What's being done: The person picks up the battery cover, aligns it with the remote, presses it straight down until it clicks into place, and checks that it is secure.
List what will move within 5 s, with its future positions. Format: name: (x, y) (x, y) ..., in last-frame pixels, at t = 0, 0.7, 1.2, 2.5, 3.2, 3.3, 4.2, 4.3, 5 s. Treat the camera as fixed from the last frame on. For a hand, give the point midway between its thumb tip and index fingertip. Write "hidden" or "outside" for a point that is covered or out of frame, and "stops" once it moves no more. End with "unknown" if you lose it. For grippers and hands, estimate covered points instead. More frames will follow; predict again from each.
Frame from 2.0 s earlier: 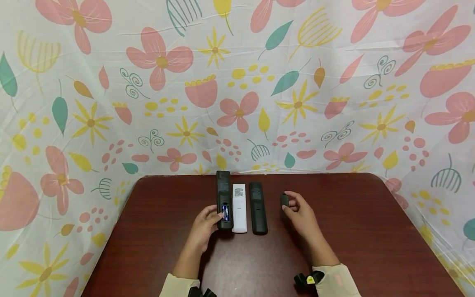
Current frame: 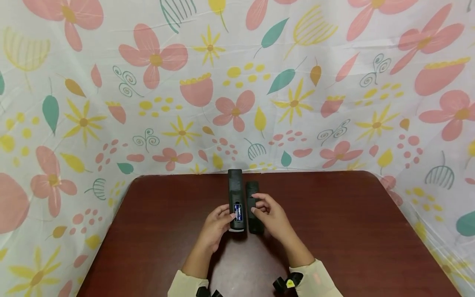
black battery cover: (252, 203) (246, 208) (244, 210) stops

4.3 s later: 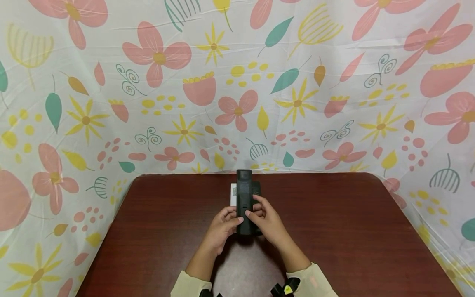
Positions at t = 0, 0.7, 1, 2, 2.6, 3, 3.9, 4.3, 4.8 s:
black remote control: (244, 201) (245, 201) (245, 202) (245, 201) (246, 201) (248, 201) (254, 199) (259, 199) (264, 200)
black battery cover: (245, 213) (245, 213) (245, 213) (245, 213) (247, 212) (248, 212) (255, 210) (260, 211) (264, 211)
left hand: (249, 213) (250, 214) (250, 214) (250, 214) (250, 214) (250, 212) (255, 213) (260, 214) (265, 215)
right hand: (257, 203) (257, 203) (257, 203) (257, 202) (259, 202) (260, 201) (266, 199) (271, 200) (276, 200)

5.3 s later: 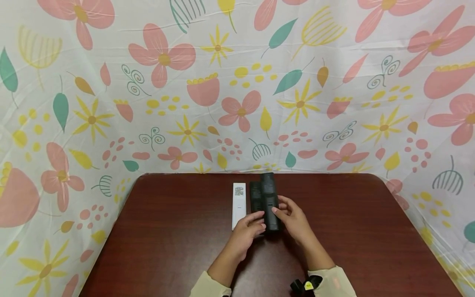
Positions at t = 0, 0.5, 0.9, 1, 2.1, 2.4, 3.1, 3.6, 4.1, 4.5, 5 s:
left hand: (272, 218) (278, 223) (283, 224) (284, 224) (291, 226) (291, 227) (292, 229) (292, 229) (293, 229) (290, 227) (287, 224)
right hand: (282, 201) (287, 201) (290, 201) (291, 202) (291, 204) stops

